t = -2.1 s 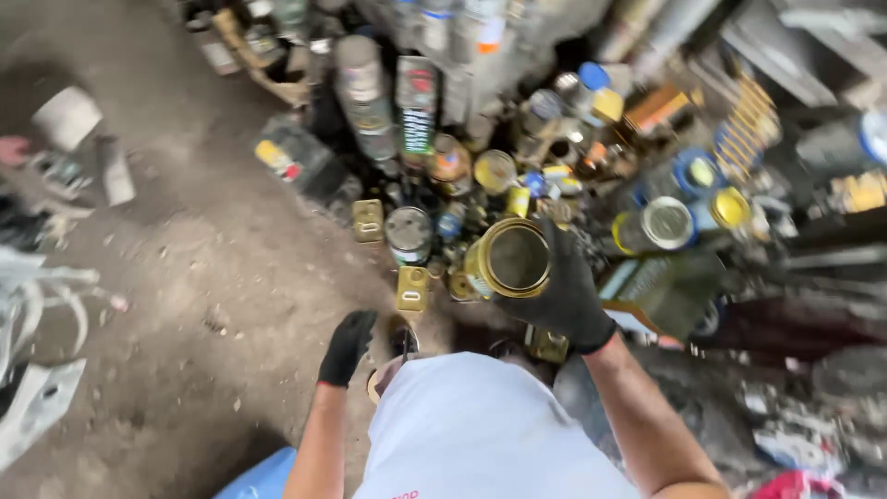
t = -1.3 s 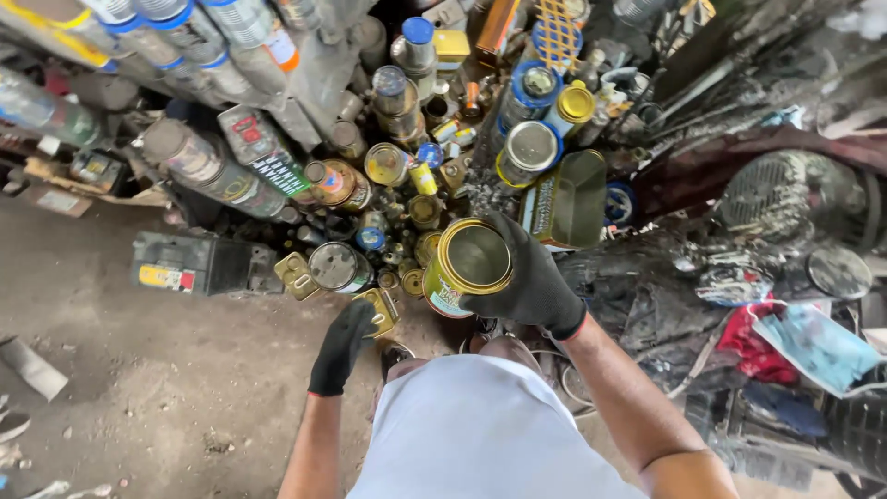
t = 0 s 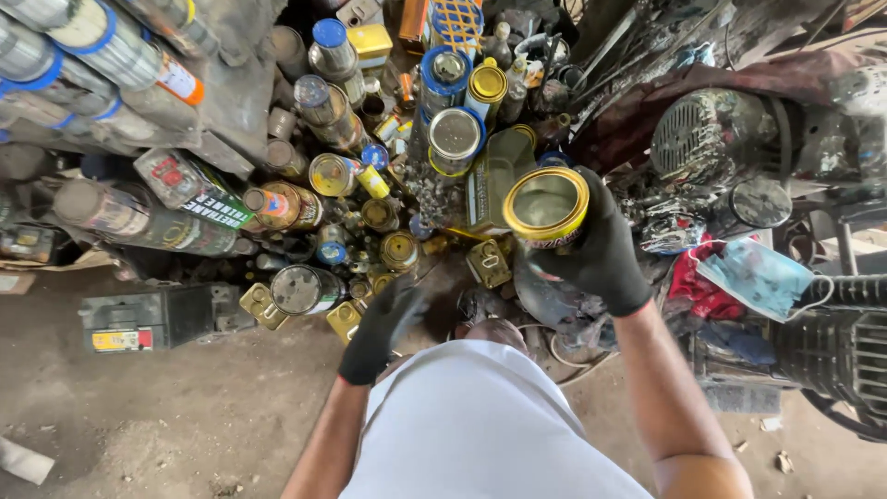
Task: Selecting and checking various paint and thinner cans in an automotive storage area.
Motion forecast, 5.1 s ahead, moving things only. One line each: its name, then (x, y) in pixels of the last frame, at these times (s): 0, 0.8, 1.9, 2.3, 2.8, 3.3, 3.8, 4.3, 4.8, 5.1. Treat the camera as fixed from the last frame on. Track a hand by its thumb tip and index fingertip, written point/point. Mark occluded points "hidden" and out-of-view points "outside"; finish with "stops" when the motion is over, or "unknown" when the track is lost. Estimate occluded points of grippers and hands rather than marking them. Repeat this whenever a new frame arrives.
yellow-labelled gold paint can: (546, 211) (519, 191) (520, 173) (512, 174) (526, 174) (550, 165) (595, 186) (613, 170) (490, 241) (369, 355)
round gold can lid with silver underside: (455, 133) (455, 133) (455, 133) (455, 133) (455, 133) (455, 133) (452, 141) (483, 129) (477, 225) (387, 304)
left hand: (412, 294)/(412, 276) (334, 404)/(338, 415) (333, 407)/(340, 415) (338, 412)/(344, 421) (338, 409)/(342, 419) (396, 253)/(399, 242) (435, 145)/(433, 153) (467, 149)/(461, 149) (467, 270)/(463, 245) (392, 307)/(359, 241)
right hand: (533, 256)/(571, 169) (540, 223)/(545, 154) (519, 193)/(494, 157) (517, 193)/(500, 155) (522, 193)/(508, 159) (525, 215)/(508, 152) (540, 253)/(575, 182) (545, 239)/(583, 166) (458, 273)/(507, 196) (392, 334)/(429, 261)

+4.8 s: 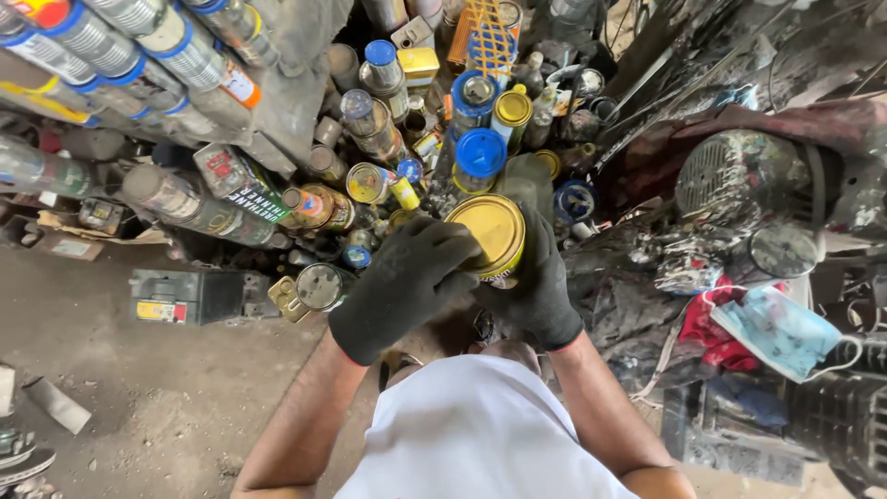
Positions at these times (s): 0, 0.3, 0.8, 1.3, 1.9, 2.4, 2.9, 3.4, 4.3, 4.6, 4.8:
yellow-labelled gold paint can: (489, 245) (410, 297) (463, 343) (623, 209) (592, 190) (601, 197) stops
round gold can lid with silver underside: (485, 231) (396, 295) (456, 366) (629, 204) (603, 184) (617, 187) stops
left hand: (474, 276)/(472, 251) (400, 304)/(376, 237) (454, 368)/(456, 299) (539, 243)/(530, 204) (470, 237)/(461, 224) (532, 121)/(532, 76) (537, 119)/(539, 74) (511, 122)/(516, 98) (476, 228)/(458, 205) (478, 232)/(462, 209) (488, 230)/(473, 207)
right hand: (469, 280)/(523, 209) (398, 330)/(439, 264) (463, 375)/(493, 302) (643, 217)/(641, 204) (617, 187)/(612, 188) (603, 219)/(593, 212) (571, 244)/(568, 236) (569, 149)/(570, 143) (533, 171)/(540, 170) (547, 175)/(559, 171) (565, 170)/(571, 158)

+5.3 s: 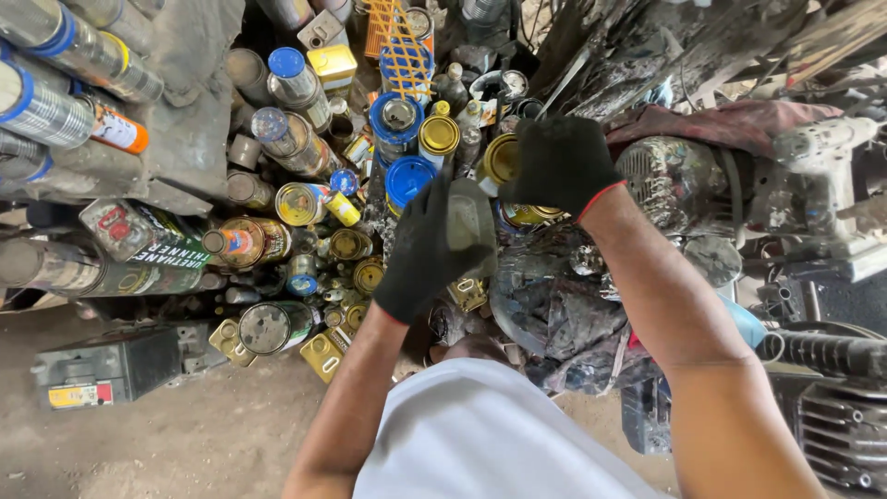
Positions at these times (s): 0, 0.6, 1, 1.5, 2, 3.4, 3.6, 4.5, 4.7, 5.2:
small can with gold lid: (499, 162) (334, 261) (319, 287) (362, 281) (403, 263) (406, 269) stops
thin metal prying tool: hidden hidden hidden (505, 130) (519, 200) (419, 299) (416, 298) (405, 296) stops
left hand: (488, 244)/(445, 168) (376, 278)/(330, 236) (357, 299)/(299, 262) (387, 295)/(347, 256) (410, 284)/(392, 241) (403, 281)/(409, 247) (402, 280)/(409, 249) (405, 275)/(407, 248) (399, 276)/(410, 249) (401, 282)/(408, 248)
right hand: (505, 187)/(530, 149) (515, 138)/(520, 132) (485, 130)/(490, 122) (500, 134)/(505, 129) (545, 219)/(550, 201) (421, 307)/(429, 311) (417, 310)/(427, 316) (399, 289)/(408, 292) (407, 306)/(414, 309) (406, 299)/(410, 298)

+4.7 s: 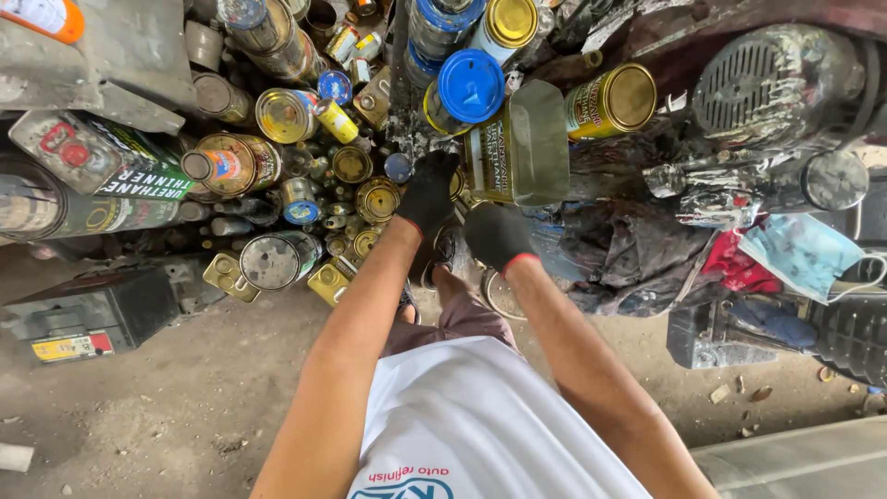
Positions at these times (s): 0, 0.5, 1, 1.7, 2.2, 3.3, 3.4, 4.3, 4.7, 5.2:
small can with gold lid: (456, 182) (474, 174) (492, 171) (502, 164) (509, 164) (467, 169) (472, 168) (319, 289) (313, 307) (452, 156)
left hand: (445, 188)/(458, 156) (451, 194)/(459, 153) (455, 194)/(455, 153) (449, 193)/(456, 151) (449, 195)/(455, 148) (447, 185)/(454, 151) (445, 183)/(455, 150) (396, 207)/(377, 162) (392, 211)/(379, 172) (446, 166)/(431, 119)
right hand: (469, 220)/(474, 223) (470, 212)/(471, 211) (469, 216)/(468, 211) (465, 206)/(467, 208) (470, 217)/(466, 206) (461, 212)/(460, 216) (468, 207)/(463, 220) (412, 200)/(411, 194) (421, 202)/(409, 190) (526, 288)/(520, 263)

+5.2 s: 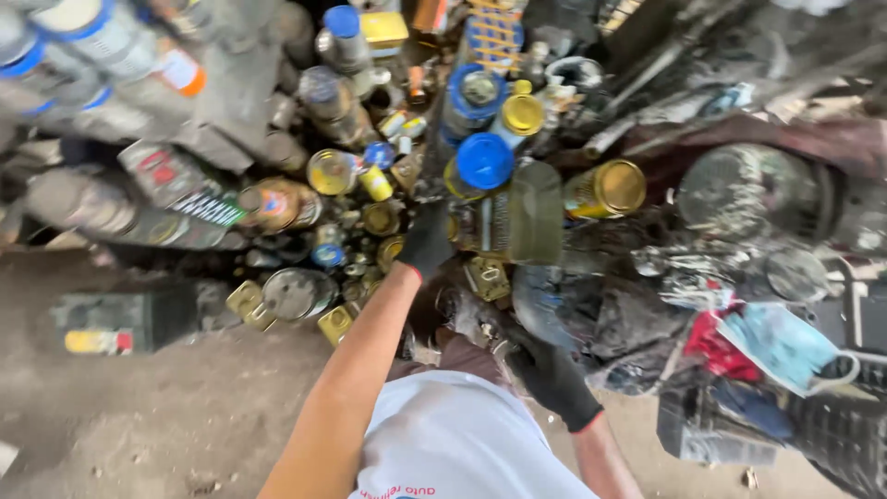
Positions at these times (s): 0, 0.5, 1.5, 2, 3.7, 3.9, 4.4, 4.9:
small can with gold lid: (457, 226) (455, 223) (440, 230) (432, 236) (446, 221) stops
light blue can with yellow lid: hidden hidden hidden hidden outside outside (88, 302) (382, 292)
left hand: (454, 238)/(447, 197) (464, 237)/(455, 198) (460, 249)/(424, 202) (443, 262)/(396, 220) unknown
right hand: (514, 355)/(510, 331) (624, 166)/(630, 157) (551, 132)/(554, 131) (553, 133)/(555, 120) outside outside (81, 372)/(67, 227) (401, 340)/(381, 232)

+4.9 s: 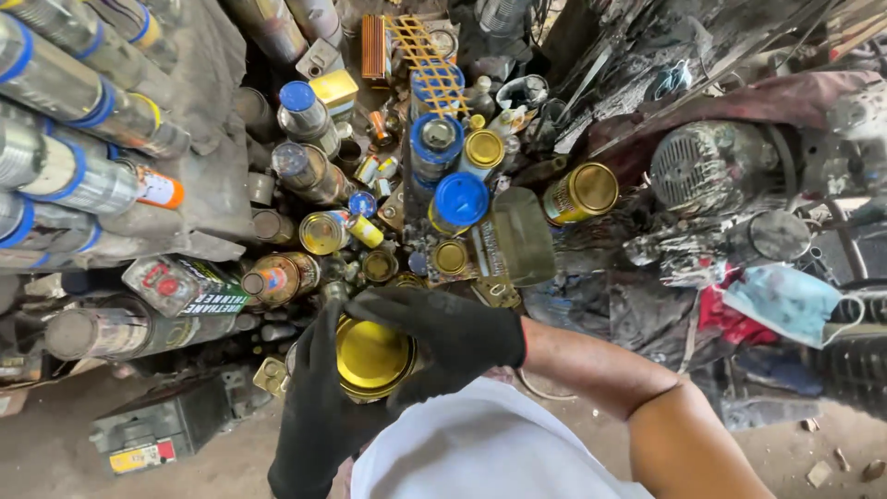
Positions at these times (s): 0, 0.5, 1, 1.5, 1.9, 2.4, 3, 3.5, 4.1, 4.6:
thin metal prying tool: hidden hidden hidden hidden hidden (502, 178) (294, 493) outside outside outside
light blue can with yellow lid: (371, 355) (393, 339) (401, 352) (377, 359) (350, 395) (303, 426) outside outside outside outside
left hand: (408, 394)/(329, 304) (425, 364)/(356, 303) (425, 367)/(353, 307) (410, 373)/(327, 328) (381, 401)/(304, 369) (340, 429)/(255, 403) outside outside outside/(189, 486) outside
right hand: (399, 397)/(359, 299) (548, 137)/(558, 135) (545, 104)/(548, 104) (489, 117)/(487, 115) (542, 47)/(530, 50) (561, 189)/(540, 182) (330, 477)/(295, 467) outside outside outside

